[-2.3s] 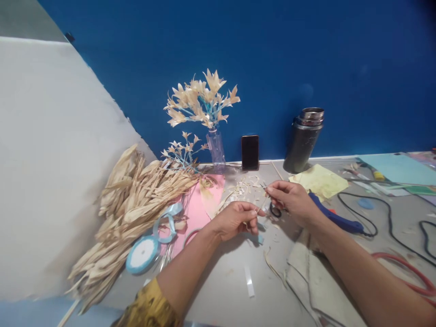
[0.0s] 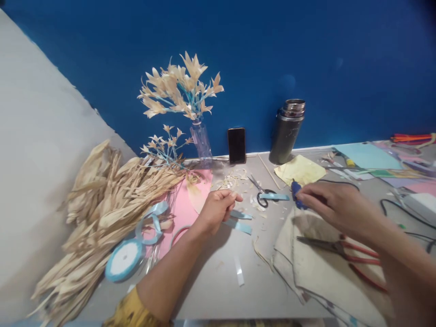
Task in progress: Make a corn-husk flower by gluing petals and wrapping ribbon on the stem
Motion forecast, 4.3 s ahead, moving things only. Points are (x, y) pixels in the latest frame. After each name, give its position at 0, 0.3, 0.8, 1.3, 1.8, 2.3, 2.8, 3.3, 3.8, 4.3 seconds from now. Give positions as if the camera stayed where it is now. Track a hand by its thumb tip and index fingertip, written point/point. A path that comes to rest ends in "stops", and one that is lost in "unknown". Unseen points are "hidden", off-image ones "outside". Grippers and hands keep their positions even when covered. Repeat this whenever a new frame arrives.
black-handled scissors: (260, 192) (260, 192) (260, 191) (262, 184) (235, 203) (251, 193) (256, 193) (261, 187) stops
small corn-husk piece: (237, 196) (239, 197) (239, 198) (234, 194) (224, 186) (235, 194) (240, 196) (241, 192) (215, 188) (259, 192)
short light-blue ribbon strip: (275, 196) (271, 197) (281, 219) stops
left hand: (242, 193)/(241, 202) (243, 194)/(242, 203) (242, 196)/(241, 204) (236, 188)/(238, 198) (222, 186)/(228, 197) (236, 191)/(240, 200) (242, 192)/(244, 201) (244, 190)/(247, 200) (218, 186)/(218, 199) (250, 200)/(259, 187)
right hand: (296, 194)/(297, 202) (282, 200)/(275, 202) (268, 198)/(269, 196) (266, 190)/(268, 199) (245, 209)/(255, 224) (251, 197)/(264, 206) (269, 201)/(268, 203) (256, 183)/(256, 190) (265, 176)/(267, 184) (259, 185)/(263, 193)

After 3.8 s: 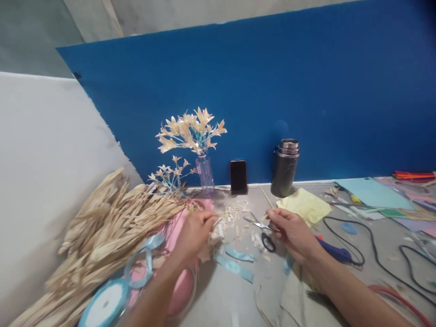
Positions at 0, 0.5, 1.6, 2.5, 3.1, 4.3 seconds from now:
small corn-husk piece: (217, 221) (260, 228) (255, 238) (249, 234) (246, 231) (250, 240)
left hand: (219, 219)/(219, 233) (251, 237)/(261, 222) (257, 238)/(259, 242) (245, 226)/(245, 232) (243, 226)/(243, 229) (249, 230)/(250, 233)
right hand: (266, 210)/(270, 219) (260, 220)/(265, 229) (251, 243)/(253, 228) (251, 245)/(257, 254) (256, 246)/(262, 256) (253, 249)/(258, 261)

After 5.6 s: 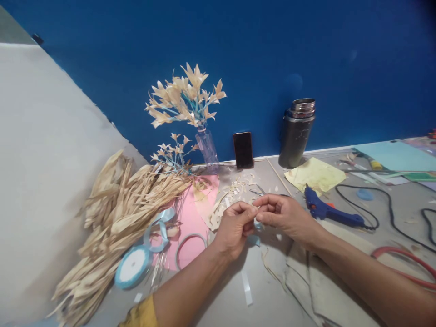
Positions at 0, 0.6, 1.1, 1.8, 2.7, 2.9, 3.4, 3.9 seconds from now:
small corn-husk piece: (257, 212) (257, 204) (257, 209) (255, 217) (258, 211) (264, 199) (262, 211) (261, 214)
left hand: (260, 207)/(250, 218) (250, 200)/(255, 200) (258, 204)/(262, 204) (259, 208)/(249, 217) (256, 214)/(260, 216) (250, 205)/(247, 209) (263, 211)/(257, 220) (269, 218)/(263, 227)
right hand: (255, 215)/(253, 208) (259, 206)/(262, 213) (263, 216)/(265, 223) (254, 218)/(258, 223) (261, 214)/(263, 221) (263, 197)/(271, 209) (258, 202)/(261, 209) (258, 207)/(263, 216)

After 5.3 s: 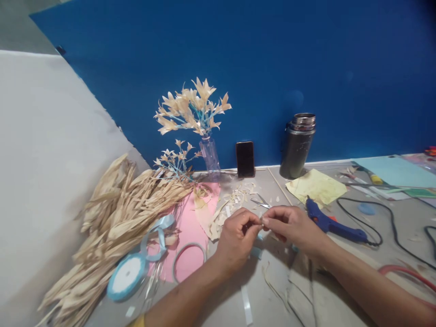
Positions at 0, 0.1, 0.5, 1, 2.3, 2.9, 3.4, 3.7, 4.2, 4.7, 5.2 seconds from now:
left hand: (260, 225)/(262, 231) (259, 225)/(261, 230) (257, 222)/(255, 223) (257, 222)/(260, 228) (261, 225)/(261, 234) (259, 228)/(257, 227) (253, 230)/(255, 229) (251, 225)/(256, 228) (257, 226)/(261, 233) (260, 229)/(267, 235) (255, 224)/(261, 231)
right hand: (263, 222)/(264, 228) (262, 220)/(265, 229) (262, 223)/(260, 231) (264, 223)/(260, 230) (264, 224)/(267, 232) (262, 224)/(260, 229) (264, 225)/(262, 231) (265, 225)/(258, 218) (264, 225)/(263, 234) (270, 232)/(266, 236) (275, 232)/(265, 230)

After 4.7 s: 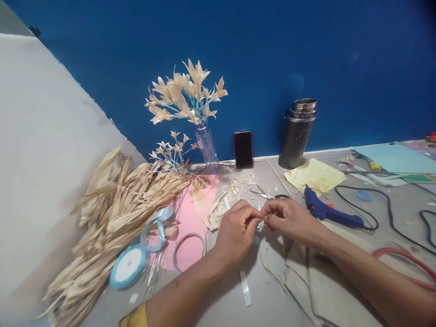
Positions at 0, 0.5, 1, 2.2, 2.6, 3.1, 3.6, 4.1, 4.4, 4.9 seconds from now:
small corn-husk piece: (261, 216) (259, 212) (261, 207) (262, 211) (261, 213) (257, 215) (260, 211) (263, 217) (265, 221) (263, 211)
left hand: (257, 218)/(265, 223) (252, 213)/(258, 220) (248, 210)/(254, 217) (259, 214)/(265, 213) (258, 216)/(264, 219) (254, 217)/(256, 220) (255, 212)/(258, 217) (267, 220)/(263, 215) (271, 223)/(268, 219) (264, 213)/(261, 216)
right hand: (268, 221)/(263, 225) (273, 220)/(263, 218) (270, 214)/(263, 217) (263, 211)/(264, 218) (263, 213)/(265, 223) (265, 213)/(267, 221) (262, 210)/(265, 217) (260, 221)/(271, 225) (261, 223)/(268, 231) (267, 209)/(261, 209)

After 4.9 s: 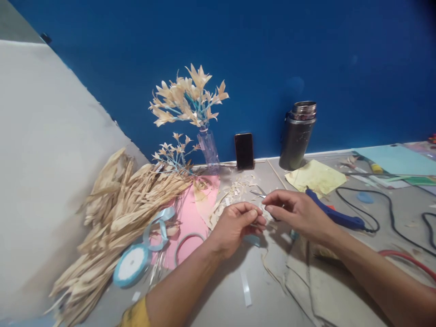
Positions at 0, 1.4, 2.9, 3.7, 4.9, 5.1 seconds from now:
left hand: (264, 213)/(262, 216) (251, 201)/(253, 230) (258, 205)/(256, 230) (256, 211)/(255, 224) (263, 216)/(258, 217) (262, 215)/(256, 218)
right hand: (267, 209)/(262, 210) (261, 212)/(264, 221) (263, 215)/(266, 221) (262, 215)/(262, 220) (260, 211)/(261, 218) (260, 210)/(257, 212)

